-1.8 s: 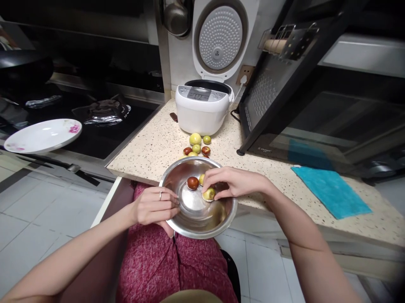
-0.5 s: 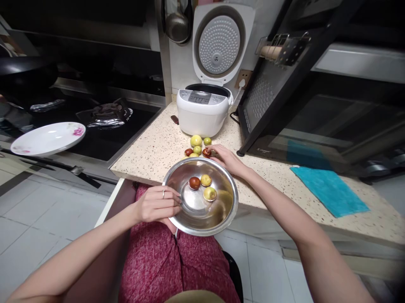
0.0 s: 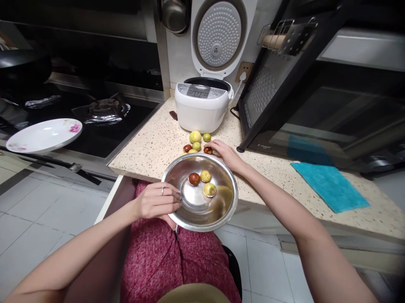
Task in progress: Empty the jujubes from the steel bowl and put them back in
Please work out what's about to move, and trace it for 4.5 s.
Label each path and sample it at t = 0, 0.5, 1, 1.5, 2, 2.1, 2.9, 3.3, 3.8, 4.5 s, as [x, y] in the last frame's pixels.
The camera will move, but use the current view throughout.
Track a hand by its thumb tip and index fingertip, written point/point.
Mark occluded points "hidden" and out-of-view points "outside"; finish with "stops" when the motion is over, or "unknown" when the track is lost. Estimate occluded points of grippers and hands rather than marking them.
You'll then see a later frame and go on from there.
steel bowl: [199, 192] [202, 193] [201, 193] [202, 193] [201, 192] [201, 192] [202, 192] [201, 193] [202, 192] [207, 206]
dark red jujube: [194, 178] [195, 180] [194, 180] [191, 181] [192, 182] [192, 182] [191, 181] [192, 181] [191, 181] [195, 190]
mottled yellow jujube: [206, 176] [207, 179] [207, 183] [208, 188] [208, 189] [208, 189] [208, 189] [208, 189] [213, 194] [215, 209]
olive-brown jujube: [209, 189] [210, 193] [210, 196] [195, 194] [199, 198] [199, 199] [195, 194] [194, 195] [195, 195] [199, 205]
red-brown jujube: [208, 150] [210, 149] [201, 171] [201, 177] [201, 178] [201, 178] [202, 177] [201, 177] [205, 184] [209, 195]
small green jujube: [207, 137] [207, 137] [207, 137] [207, 137] [207, 137] [206, 138] [212, 146] [205, 155] [200, 174] [204, 183]
left hand: [180, 226]/[180, 208] [182, 228]/[181, 209] [182, 225]/[181, 207] [182, 223]/[182, 206] [182, 222]/[181, 206] [182, 223]/[181, 207] [181, 220]/[180, 205] [183, 219]/[181, 206] [183, 220]/[181, 205] [185, 250]/[182, 220]
right hand: [209, 154]/[203, 148] [210, 157]/[206, 145] [206, 176]/[195, 170] [207, 165]/[200, 165] [212, 150]/[206, 136] [212, 149]/[205, 138] [210, 150]/[208, 144] [206, 163]/[202, 151] [205, 175]/[197, 175] [212, 148]/[208, 147]

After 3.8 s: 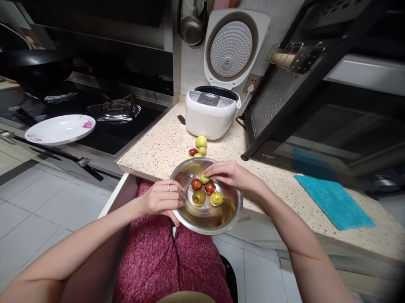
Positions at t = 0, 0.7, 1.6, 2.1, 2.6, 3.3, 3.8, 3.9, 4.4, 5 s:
steel bowl: [206, 196] [210, 210] [211, 217] [208, 206] [208, 201] stops
dark red jujube: [196, 184] [199, 193] [200, 196] [198, 190] [195, 188] stops
mottled yellow jujube: [216, 199] [217, 213] [219, 217] [217, 207] [216, 204] stops
olive-brown jujube: [199, 198] [202, 208] [204, 212] [202, 203] [200, 203] [198, 206] stops
red-brown jujube: [210, 188] [213, 200] [214, 203] [212, 195] [209, 193] [206, 194] stops
small green jujube: [205, 178] [210, 187] [212, 188] [209, 181] [205, 180] [203, 181] stops
yellow jujube with brown patches: hidden hidden [222, 169] [221, 161] [218, 184] [214, 186] stops
yellow-green jujube: [202, 151] [202, 151] [202, 151] [202, 151] [202, 151] [202, 151] [202, 151] [202, 151] [206, 154] [220, 148]
left hand: [186, 221]/[185, 207] [186, 251]/[185, 222] [186, 264]/[186, 228] [187, 247]/[186, 219] [189, 237]/[187, 215] stops
right hand: [210, 179]/[202, 179] [218, 154]/[213, 153] [222, 174]/[216, 169] [223, 168]/[217, 157] [220, 191]/[213, 185] [219, 157]/[211, 154] [212, 158]/[204, 146] [214, 157]/[206, 144] [209, 160]/[202, 151] [219, 155]/[217, 146]

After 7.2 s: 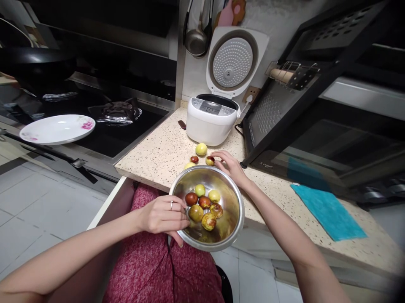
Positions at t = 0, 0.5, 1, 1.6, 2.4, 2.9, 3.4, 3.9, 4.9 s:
green and red blotched jujube: [210, 161] [213, 162] [216, 172] [209, 184] [208, 184] [204, 186] [204, 183] [204, 182] hidden
small red and yellow jujube: [194, 159] [194, 159] [194, 159] [194, 159] [194, 159] [194, 159] [193, 158] [202, 157] [187, 185]
right hand: [215, 162]/[208, 158] [212, 167]/[212, 160] [216, 180]/[213, 168] [213, 189]/[202, 185] [217, 164]/[208, 158] [207, 162]/[196, 154] [195, 164]/[188, 159] [204, 162]/[198, 156] [193, 189]/[189, 189]

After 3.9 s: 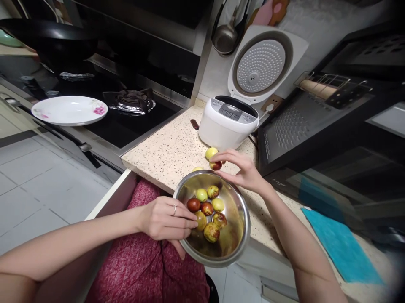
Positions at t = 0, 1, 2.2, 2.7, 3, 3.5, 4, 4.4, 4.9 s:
steel bowl: [211, 218] [214, 218] [224, 243] [222, 238] [221, 236] [220, 227] [215, 214] stops
dark red jujube: [194, 205] [196, 206] [204, 222] [203, 219] [202, 217] [202, 212] [199, 203] stops
mottled yellow jujube: [211, 232] [214, 233] [223, 256] [222, 252] [221, 250] [221, 241] [217, 230] stops
olive-brown jujube: [201, 221] [203, 221] [211, 242] [210, 238] [209, 236] [209, 229] [206, 219] stops
red-brown jujube: [206, 208] [209, 210] [219, 228] [218, 225] [217, 224] [216, 216] [212, 209] [213, 209] [214, 213]
small green jujube: [201, 194] [204, 199] [213, 211] [213, 209] [213, 207] [211, 202] [207, 194] stops
yellow jujube with brown patches: [220, 221] [221, 221] [231, 242] [231, 238] [230, 237] [229, 229] [225, 218] stops
yellow-green jujube: [218, 205] [220, 207] [231, 222] [230, 219] [229, 219] [227, 212] [224, 207] stops
green and red blotched jujube: [213, 192] hidden [225, 208] [225, 205] [224, 204] [222, 199] hidden hidden hidden
small red and yellow jujube: [216, 165] [194, 193] [203, 207] [203, 204] [202, 204] [201, 197] [197, 191] stops
small yellow jujube: hidden hidden [210, 180] [210, 180] [216, 176] [226, 167] [217, 198] [215, 198] [214, 199]
left hand: [191, 257]/[189, 234] [195, 250]/[190, 236] [197, 292]/[196, 258] [195, 286]/[194, 253] [194, 284]/[193, 251] [197, 266]/[194, 242] [197, 243]/[193, 231] stops
right hand: [217, 171]/[211, 163] [200, 198]/[195, 197] [213, 183]/[207, 178] [217, 179]/[214, 176] [219, 185]/[210, 181] [226, 176]/[221, 167] [220, 202]/[213, 199] [218, 201]/[213, 199] [220, 201]/[217, 201]

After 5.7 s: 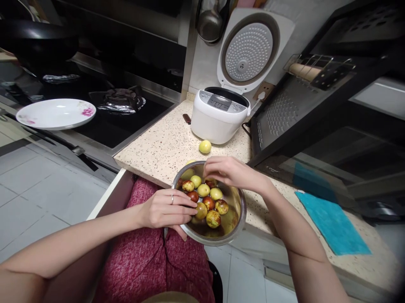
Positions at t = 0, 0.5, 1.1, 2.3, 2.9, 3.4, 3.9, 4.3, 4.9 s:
steel bowl: [209, 203] [209, 203] [209, 204] [208, 203] [209, 205] [209, 219] [208, 219] [206, 199] [195, 175]
dark red jujube: [193, 196] [193, 196] [193, 196] [193, 196] [192, 199] [192, 213] [192, 213] [191, 199] [184, 179]
mottled yellow jujube: [213, 219] [213, 219] [213, 220] [213, 219] [214, 221] [218, 233] [219, 234] [217, 214] [206, 188]
olive-brown jujube: [201, 210] [201, 211] [201, 211] [200, 211] [201, 213] [204, 226] [204, 228] [202, 210] [194, 187]
red-brown jujube: [209, 203] [208, 203] [209, 203] [208, 203] [208, 205] [210, 215] [210, 215] [207, 200] [197, 180]
small green jujube: [196, 181] [196, 181] [196, 181] [194, 180] [194, 182] [191, 193] [191, 194] [189, 183] [180, 166]
yellow jujube with brown patches: [221, 207] [221, 208] [222, 207] [221, 208] [222, 209] [223, 216] [224, 217] [221, 201] hidden
yellow-green jujube: [216, 194] [216, 193] [216, 194] [216, 195] [216, 195] [216, 202] [216, 203] [213, 189] hidden
small red and yellow jujube: [188, 186] [187, 186] [188, 186] [188, 185] [187, 188] [185, 202] [185, 202] [183, 190] [176, 173]
small yellow jujube: [204, 190] [203, 190] [203, 190] [203, 191] [203, 193] [202, 203] [203, 204] [200, 190] [189, 170]
large yellow-green jujube: [205, 146] [204, 147] [208, 153] [205, 178] [205, 179] [204, 189] [203, 189] [198, 175] [185, 154]
large pale yellow jujube: [190, 162] [190, 162] [190, 162] [190, 162] [190, 162] [190, 162] [197, 165] [210, 148] [201, 169]
left hand: [191, 232]/[188, 221] [190, 232]/[188, 222] [191, 233]/[188, 222] [191, 231]/[189, 221] [192, 237]/[189, 225] [199, 266]/[195, 242] [198, 267]/[194, 243] [198, 244]/[192, 224] [194, 210]/[192, 197]
right hand: [209, 175]/[206, 180] [213, 154]/[203, 140] [211, 159]/[203, 150] [212, 188]/[200, 173] [210, 157]/[202, 148] [202, 170]/[191, 154] [199, 170]/[193, 161] [210, 157]/[209, 140] [203, 179]/[197, 163]

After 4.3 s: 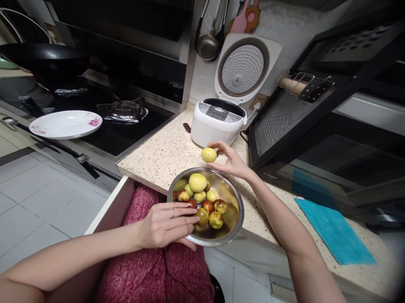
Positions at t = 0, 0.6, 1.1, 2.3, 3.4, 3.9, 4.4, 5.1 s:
steel bowl: [206, 206] [195, 182] [196, 181] [196, 178] [195, 173] [195, 173] [195, 173] [205, 169]
dark red jujube: [191, 205] [184, 186] [184, 184] [184, 187] hidden hidden hidden hidden
mottled yellow jujube: [216, 220] [206, 194] [205, 194] [205, 195] hidden hidden hidden hidden
olive-brown jujube: [202, 216] [194, 193] [194, 193] [193, 194] hidden hidden hidden hidden
red-brown jujube: [207, 206] [197, 186] [198, 185] [197, 186] hidden hidden hidden hidden
small green jujube: [189, 189] [180, 173] [181, 172] hidden hidden hidden hidden hidden
small red and yellow jujube: [184, 196] [176, 179] [177, 178] hidden hidden hidden hidden hidden
small yellow jujube: [199, 196] [189, 177] [190, 176] hidden hidden hidden hidden hidden
large yellow-green jujube: [197, 182] [185, 161] [186, 161] [189, 168] [188, 167] [188, 167] [188, 167] [196, 168]
large pale yellow jujube: [209, 155] [200, 175] [201, 173] [202, 173] [203, 168] [203, 168] [203, 168] [210, 163]
left hand: [198, 250]/[192, 230] [194, 216]/[192, 203] [193, 215]/[192, 202] [184, 181]/[191, 170] unknown
right hand: [209, 164]/[207, 148] [202, 185]/[196, 170] [204, 181]/[197, 166] [220, 186]/[219, 171] unknown

